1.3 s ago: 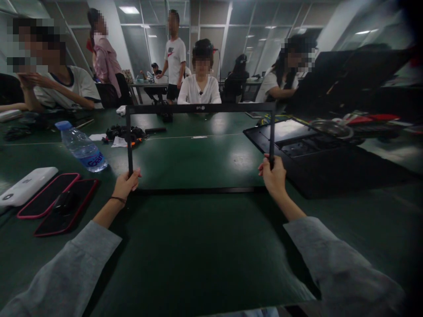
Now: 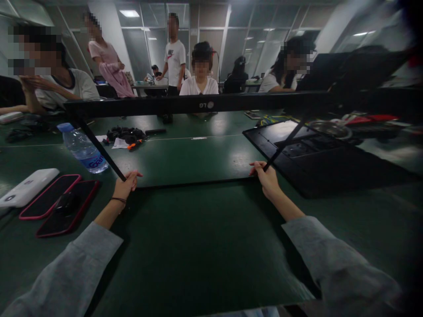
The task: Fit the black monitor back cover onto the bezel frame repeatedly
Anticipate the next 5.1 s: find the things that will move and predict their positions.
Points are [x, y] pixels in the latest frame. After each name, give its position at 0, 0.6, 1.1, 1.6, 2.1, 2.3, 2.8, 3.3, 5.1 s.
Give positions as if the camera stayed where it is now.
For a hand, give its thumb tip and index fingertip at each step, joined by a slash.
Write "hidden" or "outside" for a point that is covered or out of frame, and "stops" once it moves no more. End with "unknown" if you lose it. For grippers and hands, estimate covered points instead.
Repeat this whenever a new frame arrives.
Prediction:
black LG monitor bezel frame: [197, 141] [197, 141] [197, 141] [191, 141] [192, 163] [192, 165] [193, 168] [193, 169] [197, 159]
left hand: [140, 170]/[141, 177] [140, 170]/[140, 177] [140, 171]/[141, 177] [138, 168]/[135, 173] [140, 173]/[138, 174] [140, 177]/[138, 173] [137, 179]/[135, 175] [149, 180]/[148, 174] [157, 184]/[152, 181]
right hand: [254, 161]/[252, 165] [253, 161]/[251, 166] [252, 161]/[251, 166] [247, 163]/[250, 165] [246, 167]/[250, 162] [246, 170]/[248, 163] [251, 172]/[248, 167] [250, 171]/[250, 165] unknown

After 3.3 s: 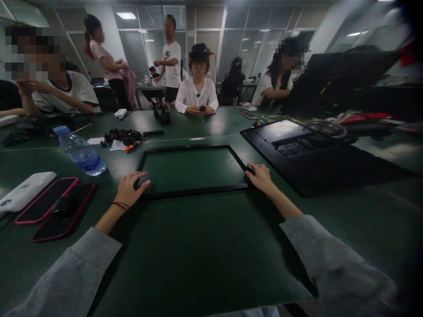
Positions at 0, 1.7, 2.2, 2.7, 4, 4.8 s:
black LG monitor bezel frame: [192, 170] [195, 159] [198, 139] [200, 149] [201, 157] [199, 159]
black monitor back cover: [314, 156] hidden hidden [203, 159] [200, 159] [198, 161]
left hand: [148, 182]/[146, 175] [155, 185]/[151, 183] [149, 177]/[144, 176] [151, 181]/[146, 178] [161, 182]/[160, 182] [143, 175]/[142, 170]

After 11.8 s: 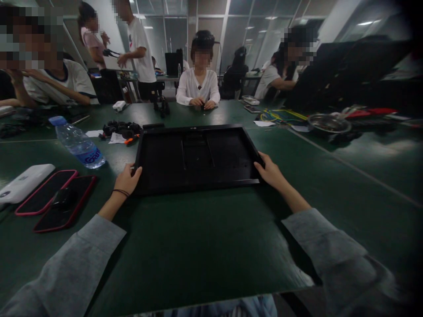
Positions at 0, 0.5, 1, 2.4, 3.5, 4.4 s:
left hand: [141, 168]/[135, 165] [140, 167]/[135, 165] [140, 167]/[136, 165] [182, 187]/[185, 173] [143, 169]/[139, 169] [143, 169]/[140, 170]

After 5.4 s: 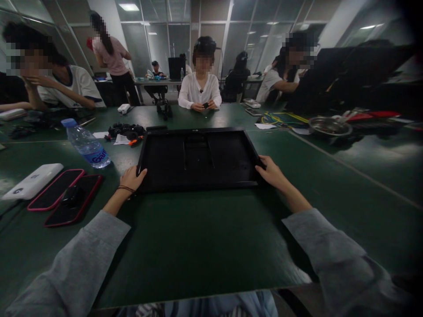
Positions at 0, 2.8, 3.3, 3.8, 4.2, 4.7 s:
black LG monitor bezel frame: [199, 158] [281, 135] [285, 111] [254, 114] [215, 129] [213, 141]
black monitor back cover: [199, 159] [279, 144] stops
left hand: [145, 169]/[141, 171] [143, 169]/[144, 168] [142, 169]/[141, 166] [141, 166]/[134, 159] [139, 164]/[132, 157] [145, 168]/[143, 164]
right hand: [254, 166]/[257, 157] [306, 169]/[341, 156] [297, 153]/[328, 136] [280, 154]/[306, 135] [285, 153]/[305, 136] [272, 154]/[281, 142]

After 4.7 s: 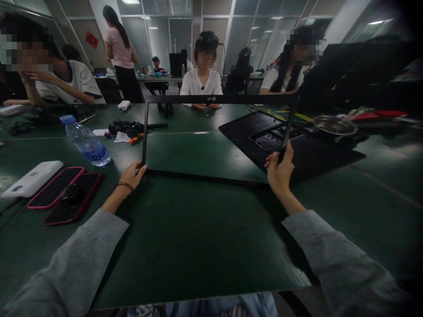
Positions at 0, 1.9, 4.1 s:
right hand: [276, 153]/[284, 142] [268, 153]/[274, 144] [267, 155]/[275, 144]

